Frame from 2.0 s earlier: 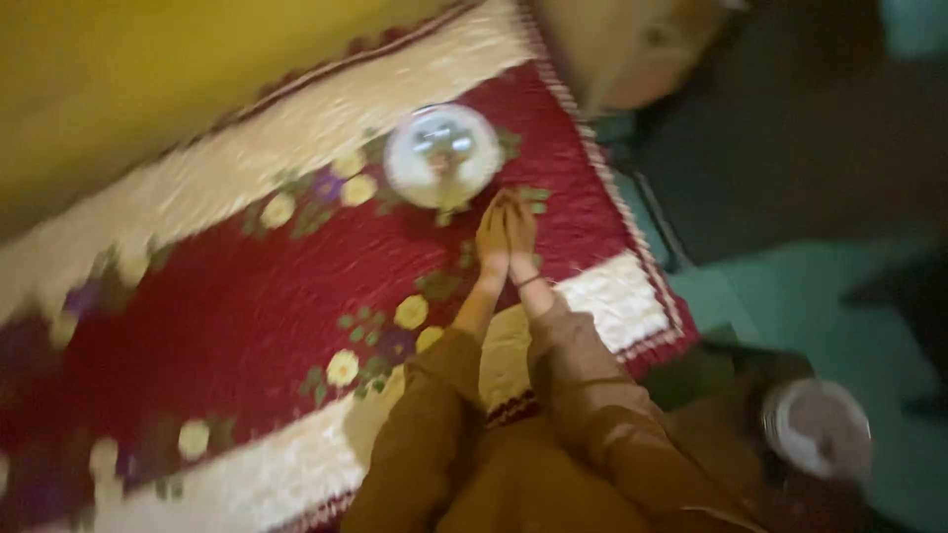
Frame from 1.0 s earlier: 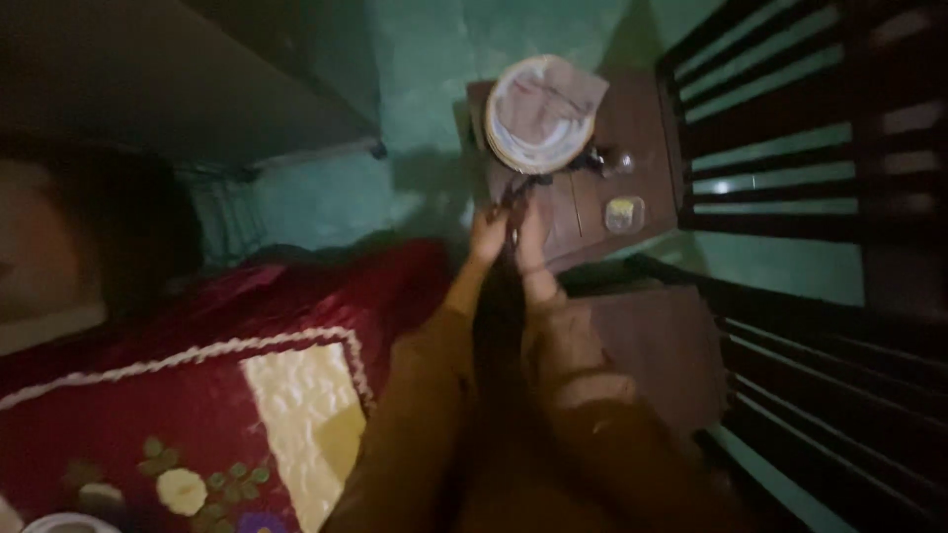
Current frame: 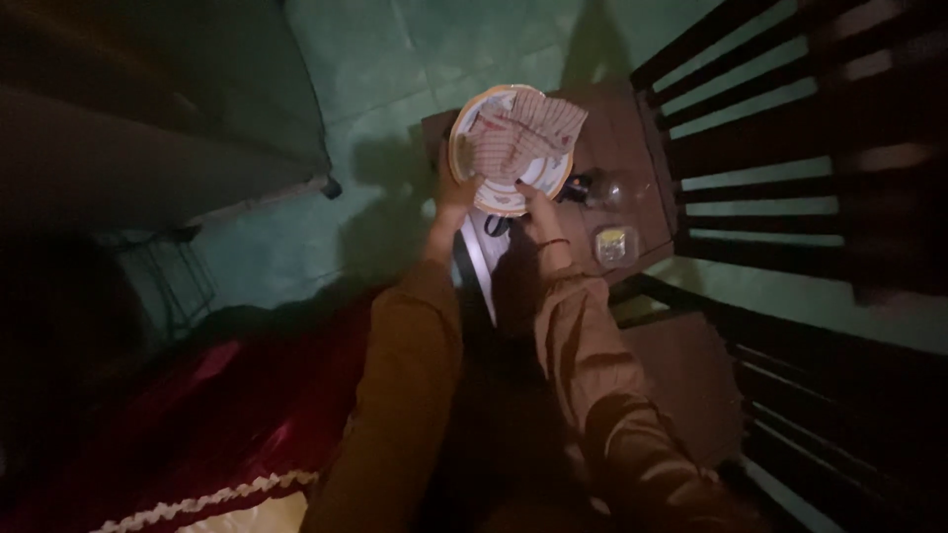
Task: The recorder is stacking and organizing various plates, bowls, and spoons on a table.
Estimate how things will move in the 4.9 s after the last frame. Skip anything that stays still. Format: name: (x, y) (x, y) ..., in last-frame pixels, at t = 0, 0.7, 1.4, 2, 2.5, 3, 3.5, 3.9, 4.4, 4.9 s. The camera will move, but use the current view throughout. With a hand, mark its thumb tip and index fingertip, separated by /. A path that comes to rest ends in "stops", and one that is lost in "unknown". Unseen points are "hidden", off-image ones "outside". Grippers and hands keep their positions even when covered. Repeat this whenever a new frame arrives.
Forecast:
striped cloth: (521, 138) (498, 140) (461, 181) (204, 346) (152, 480) (125, 476) outside outside outside outside
blue floral bowl with orange rim: (511, 151) (491, 158) (449, 206) (218, 369) (181, 480) (153, 477) outside (134, 503) outside outside
left hand: (481, 176)/(453, 142) (466, 179)/(469, 180) (408, 239)/(386, 186) (231, 422)/(196, 391) (240, 482)/(204, 483) (218, 474)/(187, 470) outside (186, 495)/outside (150, 522)/outside outside
right hand: (519, 182)/(512, 173) (504, 187)/(498, 177) (470, 232)/(478, 200) (280, 364)/(262, 315) (219, 444)/(187, 420) (192, 442)/(168, 426) (156, 464)/(54, 457) (149, 445)/(59, 438) (105, 476)/(7, 492) outside/(56, 531)

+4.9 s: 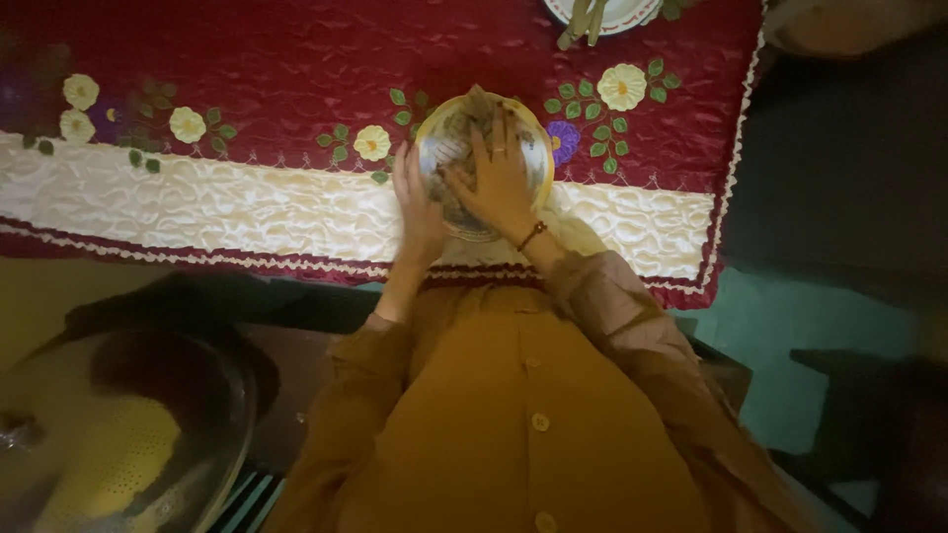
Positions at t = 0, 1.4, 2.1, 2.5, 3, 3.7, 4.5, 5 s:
striped cloth: (474, 141) (449, 173) (562, 276) stops
blue floral bowl with orange rim: (481, 167) (473, 175) (550, 175) (649, 159) (629, 142) (614, 135) (603, 130) (607, 138)
brown patterned bowl: hidden hidden hidden (492, 188) (491, 192) (484, 195) (471, 192) (473, 187)
left hand: (442, 197)/(415, 144) (423, 178)/(400, 142) (446, 158)/(422, 131) (531, 156)/(524, 112) (459, 155)/(440, 129) (459, 178)/(440, 142) (439, 186)/(409, 158) (439, 177)/(407, 151)
right hand: (448, 170)/(475, 123) (445, 195)/(427, 162) (569, 196)/(568, 176) (651, 173)/(662, 159) (643, 154)/(652, 146) (618, 155)/(629, 156) (606, 156)/(622, 153) (523, 184)/(548, 153)

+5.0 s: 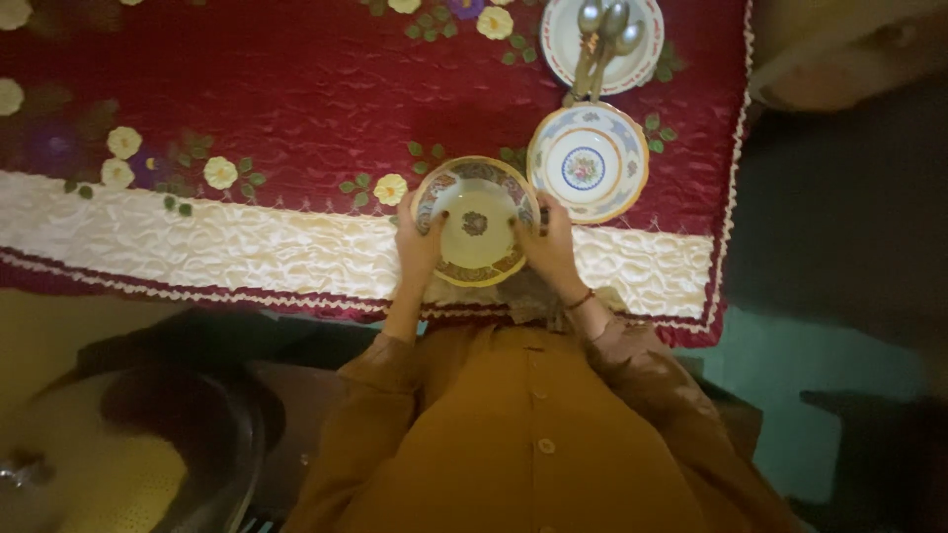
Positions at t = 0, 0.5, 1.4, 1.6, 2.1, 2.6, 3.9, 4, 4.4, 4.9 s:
striped cloth: (533, 303) (533, 303) (533, 303) (530, 291) (548, 215) (531, 235) (566, 296) stops
brown patterned bowl: (474, 222) (471, 222) (457, 194) (444, 187) (528, 214) (507, 197) (624, 189) (619, 186) (601, 178) (584, 171)
brown patterned bowl: hidden hidden (506, 245) (506, 245) (506, 245) (506, 245) (495, 236) (492, 235) (486, 236) (484, 240)
left hand: (442, 213)/(412, 189) (434, 215)/(412, 184) (410, 202)/(394, 180) (396, 198)/(391, 182) (471, 239)/(456, 212) (456, 221)/(450, 204) (440, 219)/(426, 192) (440, 222)/(422, 191) (441, 218)/(418, 185) (444, 216)/(418, 184)
right hand: (521, 219)/(544, 190) (514, 218)/(529, 184) (470, 272)/(461, 234) (532, 308)/(535, 271) (563, 204)/(582, 182) (522, 236)/(536, 215) (655, 220)/(678, 206) (648, 214)/(674, 201) (637, 200)/(660, 188) (619, 193)/(653, 181)

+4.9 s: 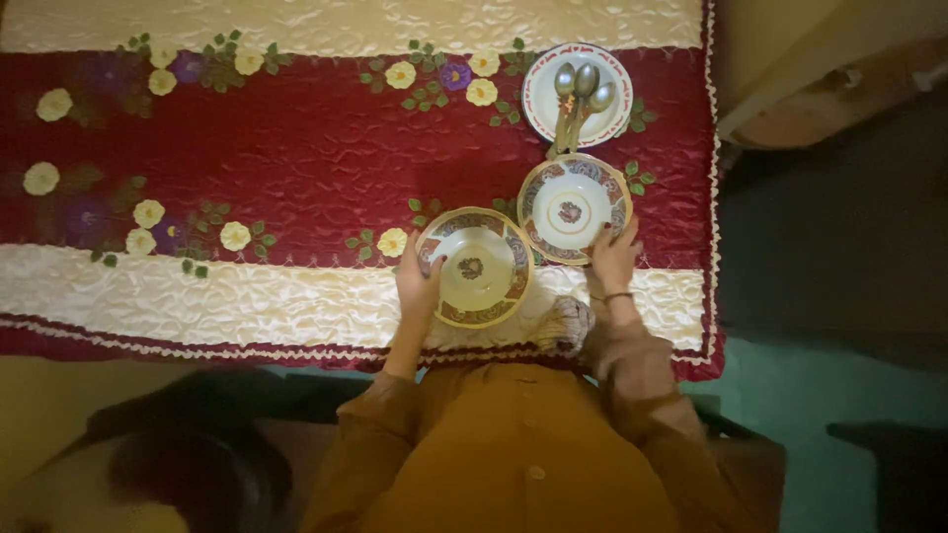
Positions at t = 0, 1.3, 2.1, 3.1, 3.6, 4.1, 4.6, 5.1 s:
striped cloth: (561, 326) (464, 258) (560, 333) (551, 324) (551, 324) (551, 324) (558, 260) (493, 306)
brown patterned bowl: (472, 268) (462, 240) (486, 250) (588, 230) (571, 221) (548, 215) stops
blue floral bowl with orange rim: hidden hidden (481, 323) (474, 276) (475, 274) (471, 271) (473, 263) (490, 254)
left hand: (443, 258)/(417, 229) (416, 235)/(412, 216) (425, 245)/(423, 223) (446, 261)/(427, 239) (446, 259)/(429, 236) (440, 255)/(421, 231) (437, 260)/(433, 242) (444, 263)/(443, 244)
right hand: (608, 228)/(640, 215) (458, 266)/(460, 235) (541, 317)/(559, 276) (633, 240)/(640, 239) (618, 237)/(641, 223) (555, 299)/(566, 272) (555, 262)/(572, 245) (491, 315)/(491, 288)

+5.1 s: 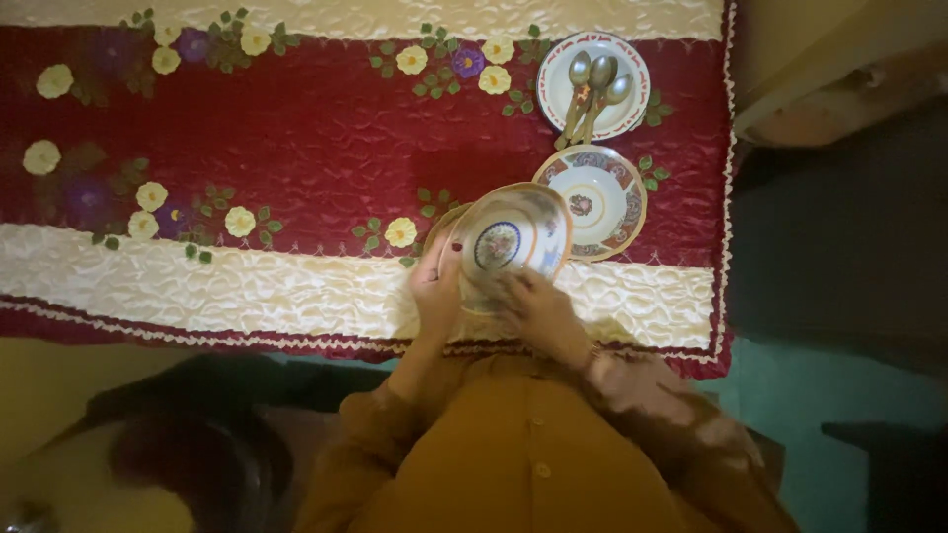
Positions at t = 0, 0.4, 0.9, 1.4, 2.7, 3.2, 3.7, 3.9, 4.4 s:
striped cloth: (511, 296) (560, 327) stops
blue floral bowl with orange rim: (505, 243) (504, 265) (581, 221) (605, 207) (598, 207) (598, 207) (598, 207) hidden hidden
brown patterned bowl: (440, 237) (440, 237) (486, 263) (485, 263) (479, 257) (477, 262) (531, 232) (586, 198) (597, 201)
left hand: (455, 250)/(454, 231) (452, 253)/(451, 231) (465, 247)/(456, 224) (454, 251)/(430, 224) (449, 259)/(425, 222) (443, 260)/(418, 226) (480, 217)/(470, 200) (528, 175)/(525, 157) (551, 177)/(562, 165)
right hand: (501, 305)/(503, 277) (561, 283)/(566, 259) (620, 243)/(625, 232) (650, 227)/(658, 222) (547, 300)/(549, 272) (533, 270)/(543, 244) (595, 224)/(592, 214) (644, 198)/(655, 186) (647, 200)/(661, 191)

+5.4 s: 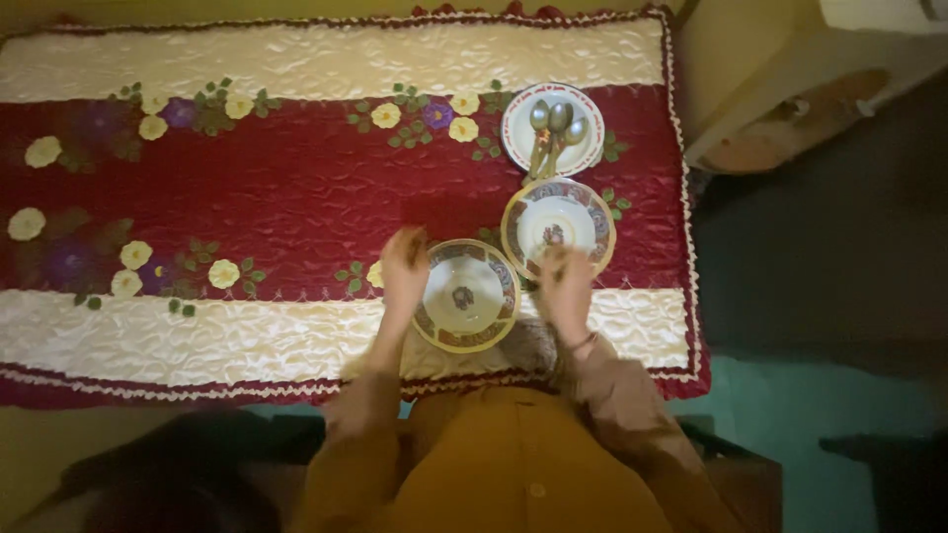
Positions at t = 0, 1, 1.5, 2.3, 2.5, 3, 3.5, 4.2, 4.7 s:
brown patterned bowl: (462, 296) (455, 298) (470, 283) (554, 227) (559, 229) (556, 231) (547, 230) stops
left hand: (422, 245)/(421, 229) (409, 296)/(396, 272) (419, 287)/(405, 263) (515, 205)/(522, 194) (518, 208)/(522, 197) (508, 221)/(507, 194) (421, 276)/(401, 258) stops
right hand: (544, 256)/(553, 254) (500, 290)/(520, 261) (526, 274)/(534, 259) (609, 225)/(614, 222) (613, 224)/(619, 219) (614, 226)/(624, 219) (493, 295)/(505, 283) (487, 292)/(499, 273) (502, 282)/(518, 267)

